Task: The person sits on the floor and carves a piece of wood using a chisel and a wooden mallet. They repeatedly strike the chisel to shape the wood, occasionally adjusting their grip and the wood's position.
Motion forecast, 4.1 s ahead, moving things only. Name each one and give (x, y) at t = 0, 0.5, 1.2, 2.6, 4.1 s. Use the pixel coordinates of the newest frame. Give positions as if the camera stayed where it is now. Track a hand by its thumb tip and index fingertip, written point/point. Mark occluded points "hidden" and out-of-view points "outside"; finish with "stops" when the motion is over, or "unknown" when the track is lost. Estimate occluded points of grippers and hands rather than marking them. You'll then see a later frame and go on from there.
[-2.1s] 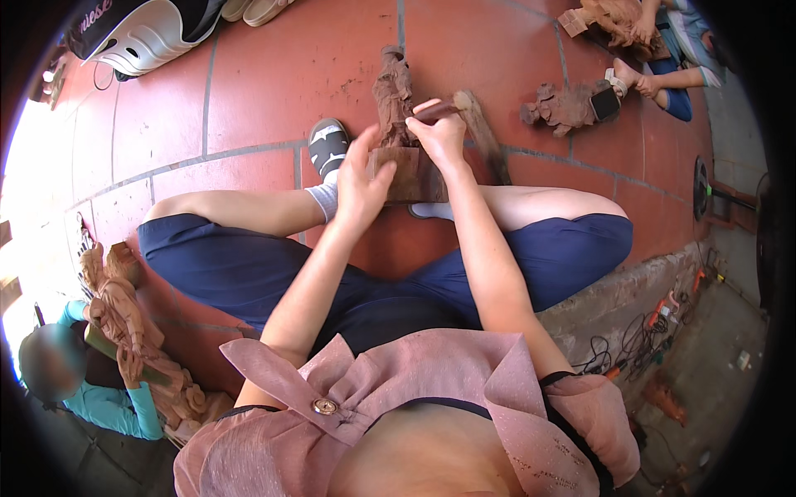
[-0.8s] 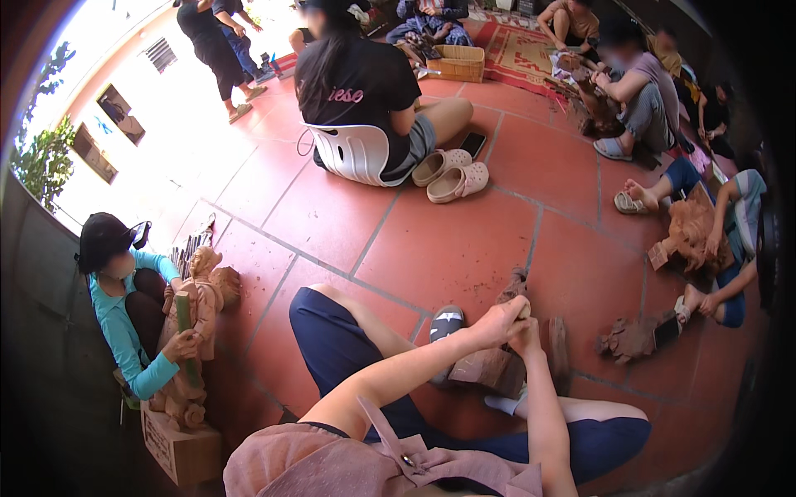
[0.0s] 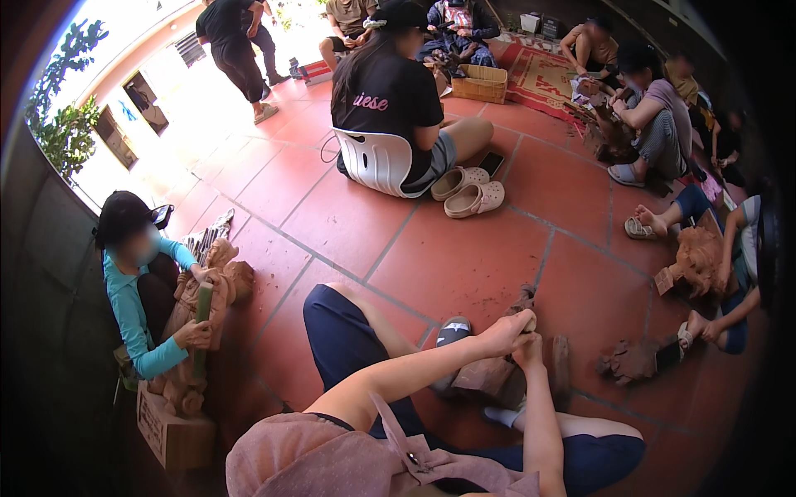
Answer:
wood-handled chisel: (529, 324) (527, 320) (531, 313) (558, 349) (530, 348)
dark carved wooden figure on a block base: (496, 363) (496, 363) (496, 363) (496, 363) (501, 346)
left hand: (531, 336)/(529, 324) (530, 331)/(526, 319) (539, 321)/(539, 311) (558, 354)/(568, 340) (484, 382)/(477, 344)

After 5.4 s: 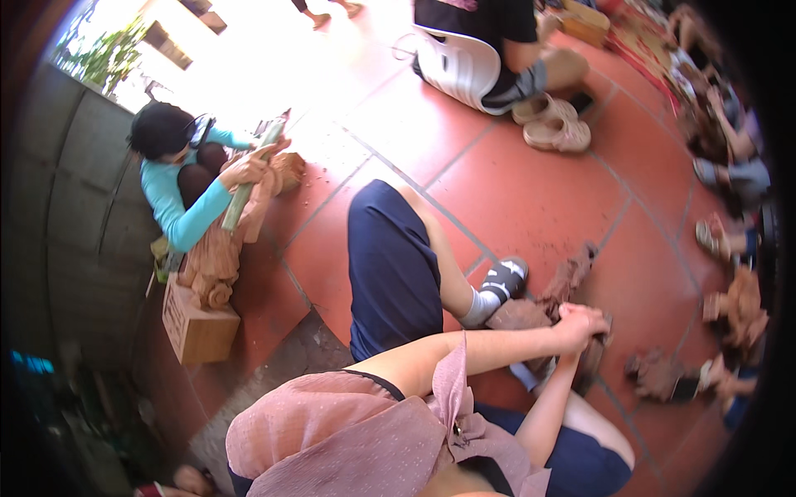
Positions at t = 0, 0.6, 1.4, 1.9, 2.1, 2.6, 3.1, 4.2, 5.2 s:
wood-handled chisel: (597, 329) (594, 334) (589, 334) (585, 331) (591, 332) (585, 334) (588, 329) (596, 327) (598, 279)
left hand: (591, 342)/(604, 333) (584, 324)/(589, 317) (579, 338)/(586, 333) (576, 338)/(585, 334) (585, 338)/(590, 331) (577, 337)/(587, 332) (579, 332)/(590, 329) (585, 331)/(595, 326) (594, 297)/(601, 283)
right hand: (558, 308)/(566, 303) (569, 325)/(574, 317) (576, 337)/(581, 327) (568, 342)/(574, 331) (572, 341)/(579, 329) (568, 340)/(576, 328) (568, 330)/(575, 318) (584, 344)/(588, 329) (568, 298)/(576, 295)

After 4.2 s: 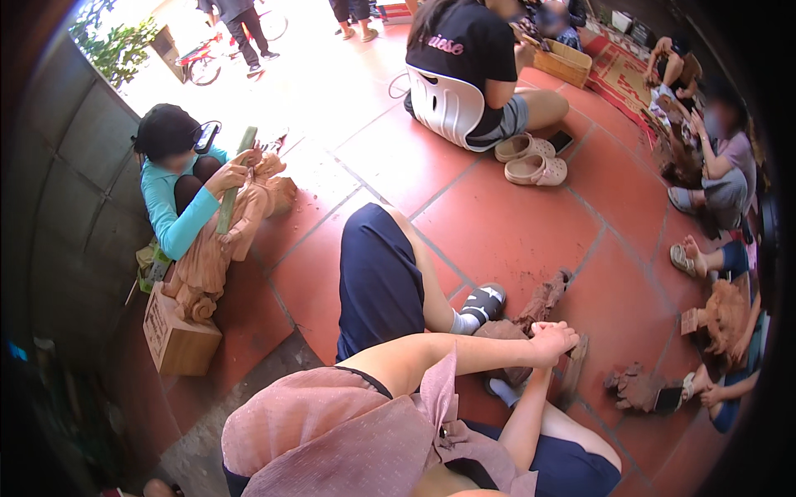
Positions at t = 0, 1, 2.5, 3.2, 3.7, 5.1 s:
wood-handled chisel: (568, 344) (568, 296) (554, 298) (521, 291) (523, 295) (529, 289)
left hand: (558, 349)/(567, 343) (565, 313)/(571, 300) (557, 312)/(566, 297) (524, 297)/(526, 289) (533, 293)/(527, 284) (540, 305)/(539, 294)
right hand: (557, 361)/(561, 346) (540, 318)/(548, 315) (534, 312)/(540, 311) (536, 317)/(539, 313) (545, 324)/(547, 320) (527, 316)/(528, 312)

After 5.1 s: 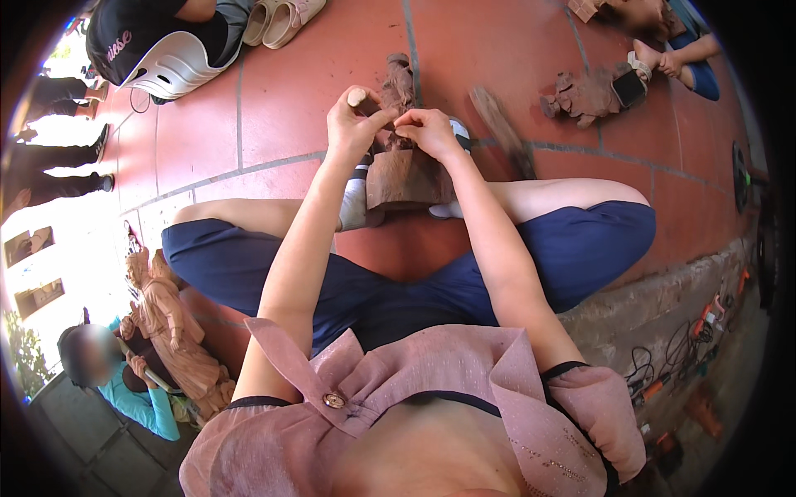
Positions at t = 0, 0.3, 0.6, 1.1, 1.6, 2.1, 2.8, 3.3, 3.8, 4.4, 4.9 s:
wood-handled chisel: (368, 108) (380, 104) (376, 109) (371, 110) (314, 119) (335, 126) (357, 147) (366, 148) (355, 149) (341, 37) (340, 45)
wooden club mallet: (501, 130) (501, 130) (501, 130) (501, 130) (501, 130) (501, 130) (501, 130) (501, 130) (501, 130) (505, 120) (509, 102)
left hand: (390, 112)/(377, 104) (402, 109)/(386, 98) (394, 113)/(381, 103) (391, 111)/(379, 106) (305, 114)/(298, 111) (331, 120)/(332, 123) (339, 145)/(348, 143) (355, 147)/(359, 141) (338, 151)/(340, 146) (339, 22)/(335, 16) (357, 41)/(359, 30)
right hand: (398, 129)/(396, 123) (400, 124)/(399, 117) (396, 129)/(396, 122) (395, 131)/(396, 125) (529, 86)/(525, 74) (600, 151)/(596, 145) (432, 191)/(435, 184) (448, 187)/(452, 178) (447, 186)/(452, 174) (440, 193)/(446, 179) (518, 171)/(531, 151)

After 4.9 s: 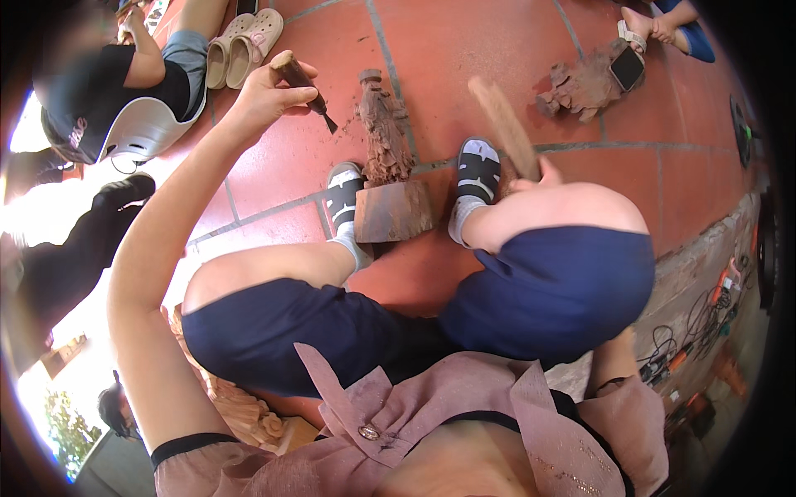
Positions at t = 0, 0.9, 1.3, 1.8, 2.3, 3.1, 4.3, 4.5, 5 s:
wood-handled chisel: (307, 92) (371, 82) (380, 97) hidden hidden (391, 97) hidden hidden (385, 103)
wooden club mallet: (507, 130) (478, 51) (464, 47) (426, 40) (434, 63) (433, 51) (424, 54) (423, 54) (438, 50)
left hand: (325, 84)/(325, 68) (380, 98)/(384, 86) (386, 111)/(392, 97) (385, 105)/(391, 83) (398, 121)/(406, 92) (394, 126)/(399, 105) (397, 113)/(402, 95) (399, 117)/(405, 100) (390, 121)/(396, 91)
right hand: (525, 187)/(536, 161) (508, 134)/(498, 94) (499, 126)/(496, 78) (484, 106)/(472, 59) (498, 120)/(483, 68) (488, 124)/(480, 71) (477, 132)/(468, 82) (482, 128)/(467, 80) (487, 128)/(481, 81)

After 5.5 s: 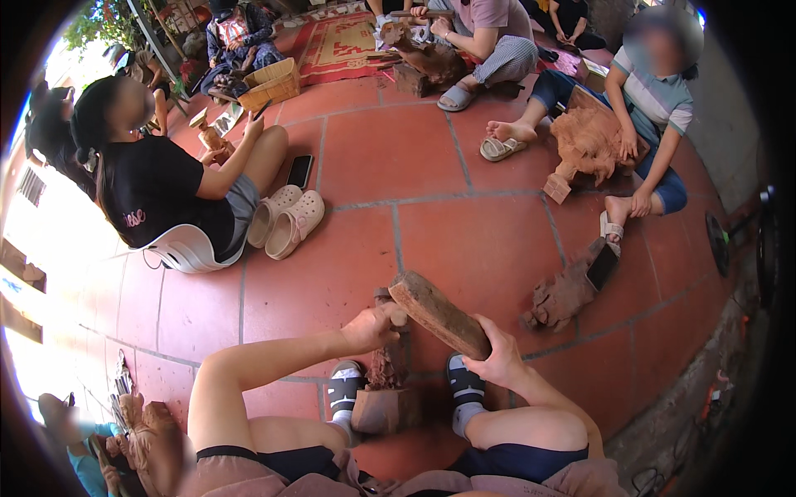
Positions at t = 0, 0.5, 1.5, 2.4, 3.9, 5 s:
wood-handled chisel: (397, 322) (395, 322) (391, 321) (403, 330) (377, 292) (365, 281)
wooden club mallet: (443, 318) (433, 326) (438, 325) (445, 355) stops
left hand: (400, 336)/(405, 311) (397, 337)/(403, 319) (398, 330)/(398, 311) (400, 340)/(405, 326) (386, 313)/(386, 298) (377, 287)/(371, 287)
right hand: (466, 356)/(473, 314) (467, 355)/(467, 317) (466, 361)/(471, 320) (454, 387)/(454, 368) stops

